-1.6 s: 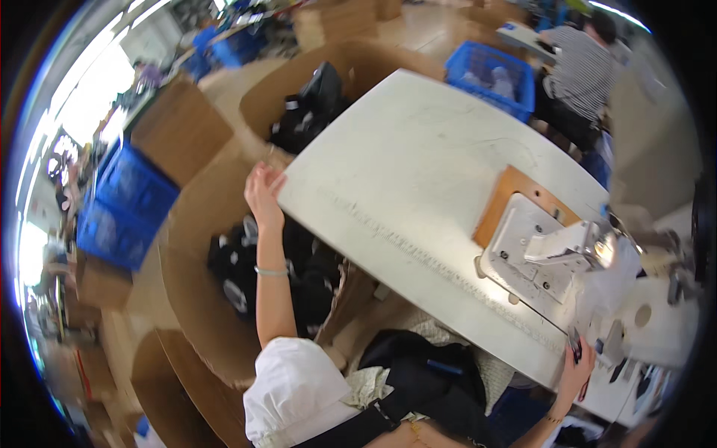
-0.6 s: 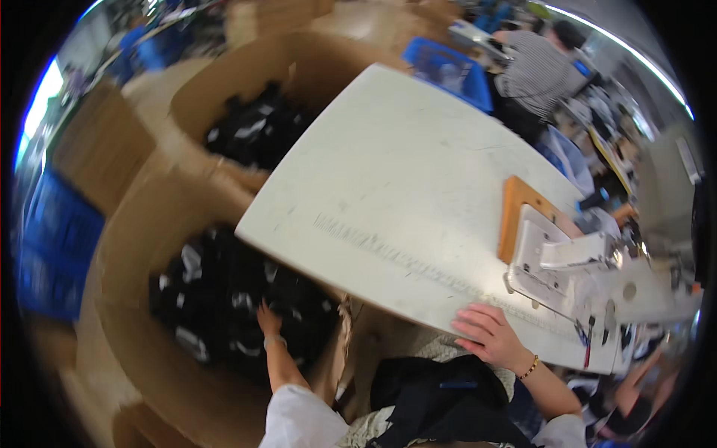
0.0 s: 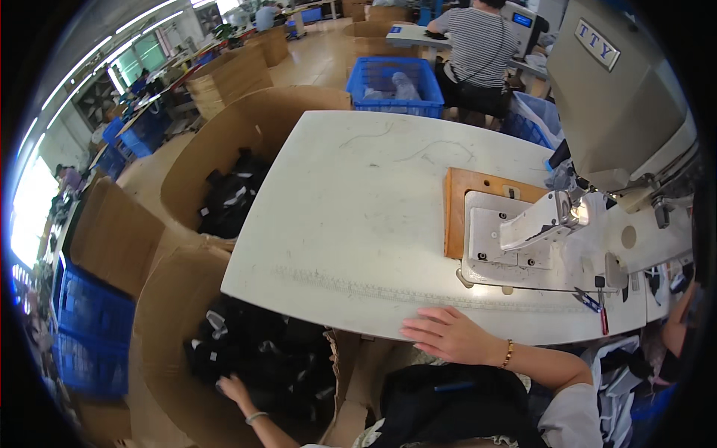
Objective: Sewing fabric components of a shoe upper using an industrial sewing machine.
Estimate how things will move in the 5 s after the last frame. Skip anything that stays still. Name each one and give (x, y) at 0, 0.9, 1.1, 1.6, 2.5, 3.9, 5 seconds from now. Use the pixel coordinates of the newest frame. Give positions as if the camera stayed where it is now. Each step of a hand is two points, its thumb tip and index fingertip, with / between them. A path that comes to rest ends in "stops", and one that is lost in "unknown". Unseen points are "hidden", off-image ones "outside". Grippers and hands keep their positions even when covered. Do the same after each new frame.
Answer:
black fabric shoe upper: (218, 367) (406, 258) (431, 269) (455, 317) (519, 336) (510, 178) (550, 202)
left hand: (235, 368)/(227, 368) (370, 199)/(364, 183) (465, 274)/(478, 209) (504, 248)/(480, 252) (532, 269)/(525, 255) (488, 114)/(490, 98) (509, 186)/(513, 185)
right hand: (422, 347)/(407, 331) (481, 268)/(487, 233) (486, 263)/(501, 226) (516, 298)/(521, 254) (540, 282)/(545, 267) (578, 201)/(586, 187) (577, 215)/(579, 200)

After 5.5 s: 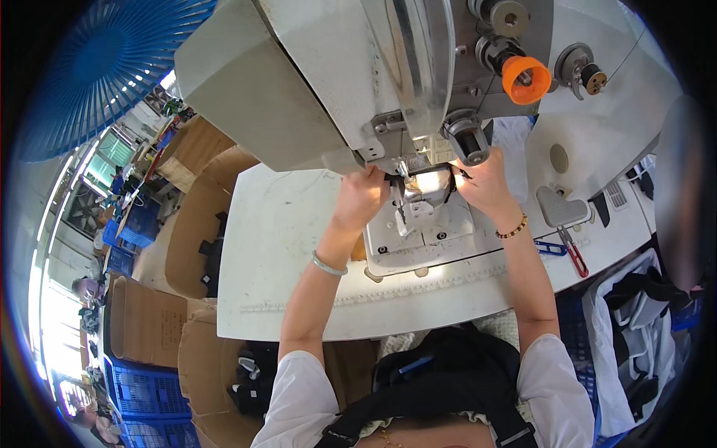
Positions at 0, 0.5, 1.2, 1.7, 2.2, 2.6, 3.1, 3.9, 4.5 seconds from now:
black fabric shoe upper: (423, 174) (426, 190) (424, 199) (424, 206) (424, 210) (425, 210) (427, 209) (427, 204) (425, 201)
left hand: (378, 181)/(382, 167) (380, 197)/(384, 175) (381, 211)/(392, 183) (387, 208)/(394, 191) (388, 211)/(398, 197) stops
right hand: (457, 168)/(441, 158) (461, 183)/(443, 174) (467, 195)/(456, 189) (472, 202)/(458, 199) (469, 205)/(458, 200) (472, 206)/(453, 199) (474, 202)/(458, 196) (467, 198)/(447, 190) (465, 191)/(453, 183)

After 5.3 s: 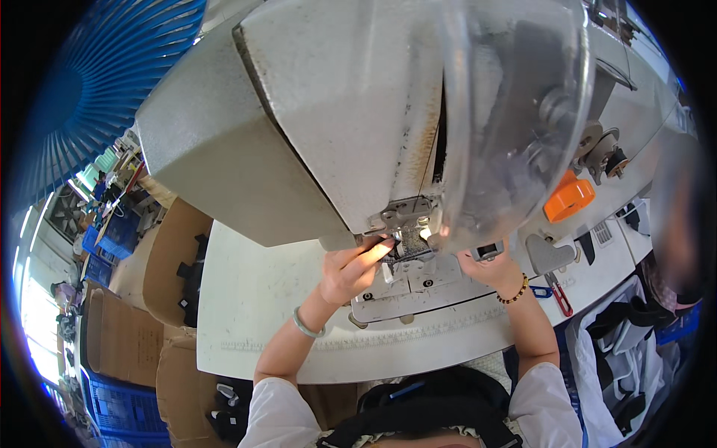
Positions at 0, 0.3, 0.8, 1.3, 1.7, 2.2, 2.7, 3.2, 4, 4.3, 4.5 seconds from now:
black fabric shoe upper: (398, 246) (387, 242) (383, 240) (381, 237) (408, 221) (429, 208) (434, 211) (379, 232) (409, 252) (414, 259) (414, 259)
left hand: (372, 252)/(388, 241) (370, 246)/(378, 239) (371, 237)/(376, 231) (370, 234)/(378, 227) (360, 215)/(355, 199) (389, 195)/(388, 178) (354, 199)/(355, 184) (356, 221)/(365, 215) (367, 251)/(384, 232) (372, 255)/(387, 236) (372, 257)/(386, 238)
right hand: (454, 243)/(454, 244) (453, 233)/(452, 236) (449, 233)/(444, 229) (450, 227)/(451, 228) (434, 206)/(435, 185) (443, 191)/(446, 158) (447, 199)/(436, 193) (444, 217)/(424, 207) (443, 244)/(430, 243) (445, 248)/(436, 249) (446, 249)/(438, 249)

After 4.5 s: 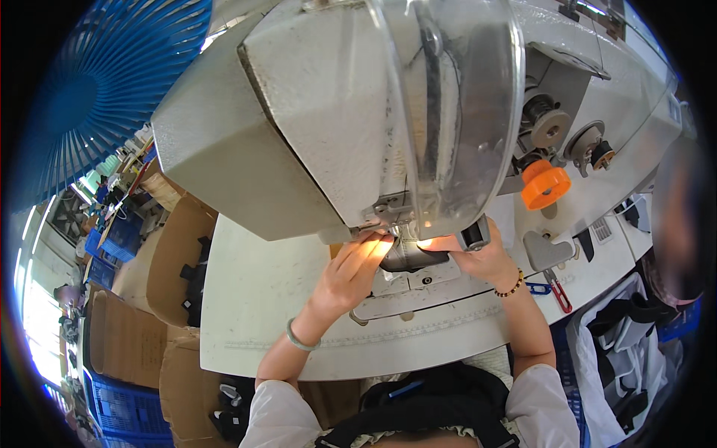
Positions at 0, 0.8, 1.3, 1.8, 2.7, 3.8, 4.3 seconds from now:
black fabric shoe upper: (412, 256) (413, 256) (414, 259) (410, 254) (403, 256) (399, 246) (390, 239)
right hand: (444, 246)/(436, 246) (452, 245)/(442, 243) (442, 251)/(443, 233) (440, 244)/(442, 222) (446, 243)/(437, 238) (445, 232)/(441, 231) (445, 230)/(449, 237)

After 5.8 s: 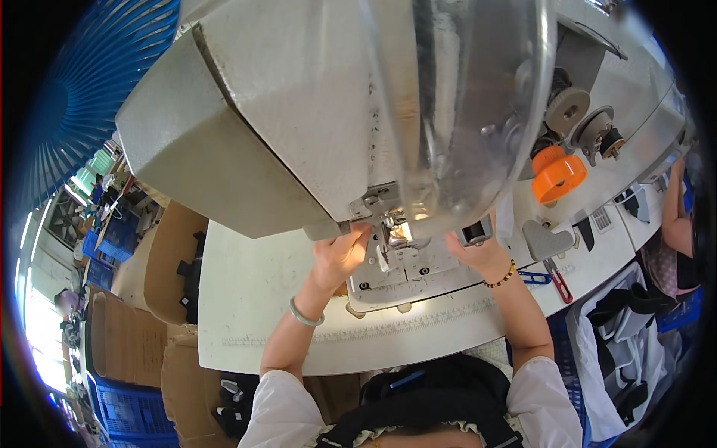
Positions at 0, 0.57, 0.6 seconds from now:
black fabric shoe upper: (379, 230) (304, 238) (296, 245)
left hand: (364, 227)/(365, 226) (266, 212)/(263, 204) (256, 221)/(253, 207)
right hand: (443, 219)/(443, 222) (447, 253)/(438, 230) (456, 273)/(446, 251)

